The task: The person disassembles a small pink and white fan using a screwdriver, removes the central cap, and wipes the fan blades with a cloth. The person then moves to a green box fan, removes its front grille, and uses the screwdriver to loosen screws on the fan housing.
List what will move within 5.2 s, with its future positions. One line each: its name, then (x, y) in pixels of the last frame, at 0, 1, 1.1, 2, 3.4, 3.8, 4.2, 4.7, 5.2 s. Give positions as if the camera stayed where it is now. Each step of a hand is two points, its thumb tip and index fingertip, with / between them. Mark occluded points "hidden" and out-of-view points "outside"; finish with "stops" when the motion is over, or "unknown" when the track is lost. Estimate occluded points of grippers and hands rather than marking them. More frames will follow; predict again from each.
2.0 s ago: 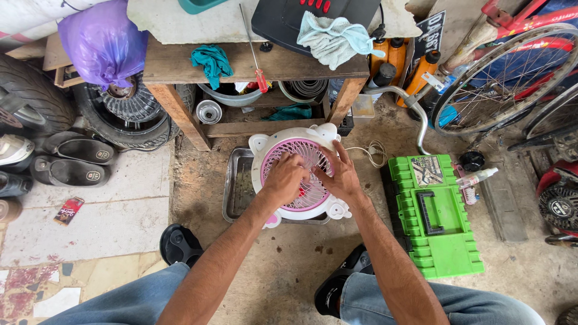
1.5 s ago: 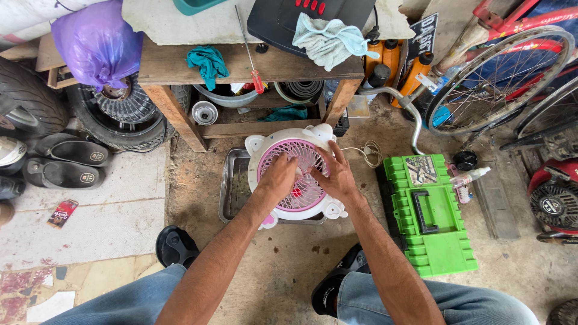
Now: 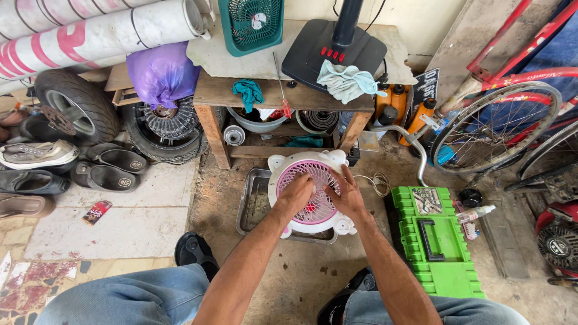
pale blue cloth: (347, 81) (347, 81) (342, 80) (333, 125) (296, 163) (328, 165) (334, 207) (330, 211) (328, 206)
left hand: (307, 196)/(308, 184) (324, 156)/(319, 139) (324, 148)/(318, 129) (320, 103)/(319, 100) (281, 175)/(277, 177) (286, 174)/(280, 178) (285, 174)/(278, 176) stops
right hand: (324, 188)/(331, 169) (337, 111)/(348, 88) (344, 101)/(349, 88) (368, 102)/(347, 98) (287, 174)/(279, 155) (332, 178)/(323, 159) (323, 225)/(323, 199) (330, 232)/(319, 210) (315, 216)/(307, 199)

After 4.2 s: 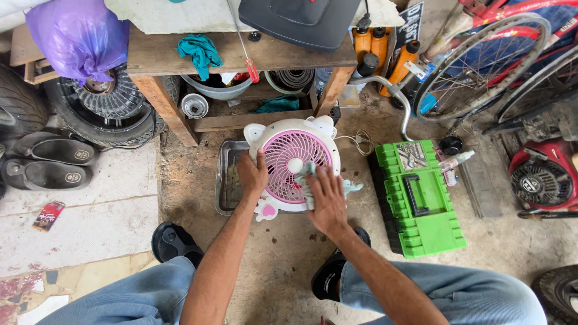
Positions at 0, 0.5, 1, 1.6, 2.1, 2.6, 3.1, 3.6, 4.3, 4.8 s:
pale blue cloth: (321, 181) (317, 186) (315, 181) (299, 170) (303, 169) (309, 133) (301, 131) (328, 183) (302, 198) (286, 208)
right hand: (310, 200)/(308, 173) (319, 206)/(305, 186) (301, 191)/(291, 176) (291, 182)/(281, 164) (296, 175)/(288, 160) (295, 140)/(289, 124) (286, 138)/(273, 124) (328, 199)/(322, 179) (303, 220)/(281, 204) (284, 229)/(262, 215)

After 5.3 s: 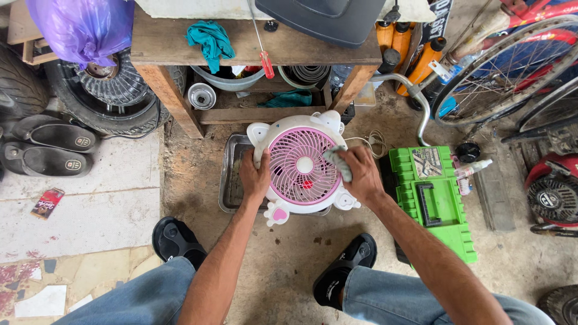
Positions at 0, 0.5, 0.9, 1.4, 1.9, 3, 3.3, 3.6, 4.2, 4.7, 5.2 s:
pale blue cloth: (339, 162) (270, 143) (313, 132) (310, 168) (311, 170) (329, 149) (328, 191) (323, 195) (334, 175) (328, 159) (346, 152)
left hand: (267, 151)/(263, 152) (262, 152)/(257, 152) (266, 151)/(259, 155) (265, 152)/(258, 157) (265, 153)/(258, 158) (266, 154)/(259, 159) (267, 152)/(257, 157) (270, 148)/(248, 152) (325, 158)/(322, 142) (324, 155)/(322, 143) (337, 159)/(311, 126)
right hand: (341, 172)/(337, 152) (269, 158)/(253, 137) (318, 145)/(306, 125) (316, 184)/(302, 161) (300, 182)/(292, 162) (331, 154)/(330, 138) (321, 196)/(326, 176) (321, 183)/(322, 174) (362, 152)/(352, 130) (366, 146)/(364, 133) (369, 150)/(361, 137)

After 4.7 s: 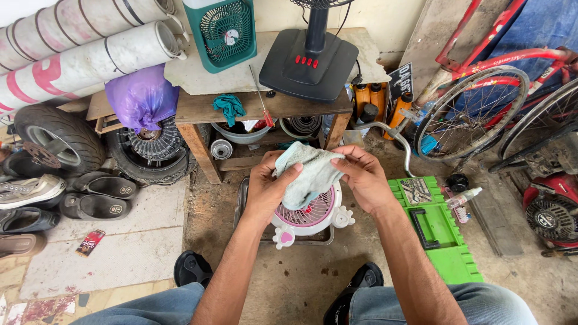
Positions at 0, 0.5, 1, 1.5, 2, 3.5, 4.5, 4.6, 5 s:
pink and white fan: (305, 199) (305, 199) (305, 199) (305, 199) (305, 199) (305, 199) (295, 196) (295, 197) (300, 185)
pale blue cloth: (307, 173) (321, 168) (293, 162) (309, 160) (278, 142) (187, 101) stops
left hand: (300, 167)/(300, 160) (312, 172)/(294, 151) (286, 157)/(277, 152) (294, 162)/(284, 160) (267, 149)/(259, 142) (216, 101)/(197, 82) (265, 179)/(255, 189) (265, 180)/(259, 193) (265, 165)/(255, 168)
right hand: (334, 162)/(333, 153) (336, 164)/(329, 155) (333, 158)/(335, 154) (324, 162)/(317, 152) (294, 145)/(304, 135) (242, 102)/(248, 93) (333, 190)/(328, 193) (330, 191)/(329, 193) (341, 172)/(340, 179)

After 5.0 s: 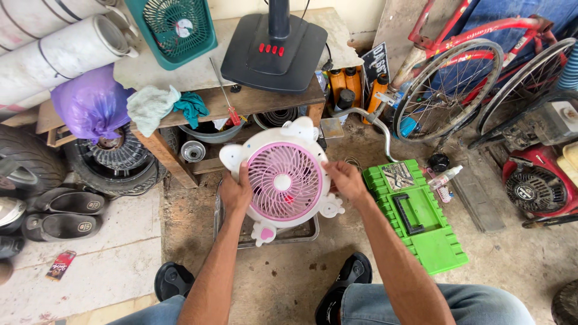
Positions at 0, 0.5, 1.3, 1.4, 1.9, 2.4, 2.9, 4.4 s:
pink and white fan: (283, 182) (310, 173) (332, 181) (342, 177) (414, 149) (427, 147) (447, 141) (329, 211)
left hand: (245, 164)/(236, 167) (271, 138)/(253, 141) (331, 166)/(304, 136) (339, 160)/(314, 131) (324, 158)/(323, 139) (324, 162)/(325, 163) (312, 134)/(312, 137) (378, 118)/(356, 109)
right hand: (324, 165)/(324, 171) (334, 123)/(363, 85) (334, 170)/(365, 145) (346, 164)/(379, 142) (451, 140)/(472, 122) (469, 148)/(488, 124) (477, 139)/(517, 135) (324, 203)/(323, 160)

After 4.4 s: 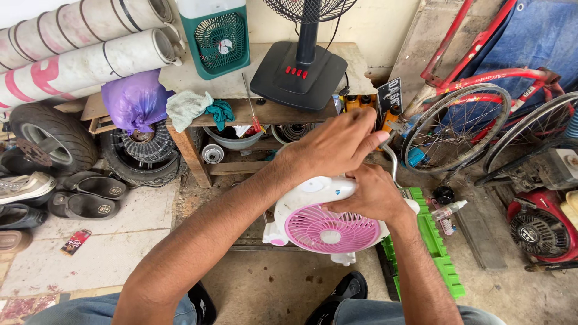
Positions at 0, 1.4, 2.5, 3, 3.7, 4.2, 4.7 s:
pink and white fan: (332, 215) (321, 215) (244, 186) (100, 177) (56, 204) (34, 224) (25, 229)
left hand: (383, 136)/(365, 129) (363, 192)/(336, 155) (246, 169)/(248, 122) (119, 181)/(93, 148) (65, 219)/(35, 203) (39, 244)/(0, 237) (44, 255)/(2, 237)
right hand: (329, 211)/(332, 172) (324, 191)/(332, 167) (263, 169)/(283, 139) (137, 178)/(134, 143) (81, 210)/(65, 191) (52, 232)/(26, 217) (55, 229)/(26, 212)

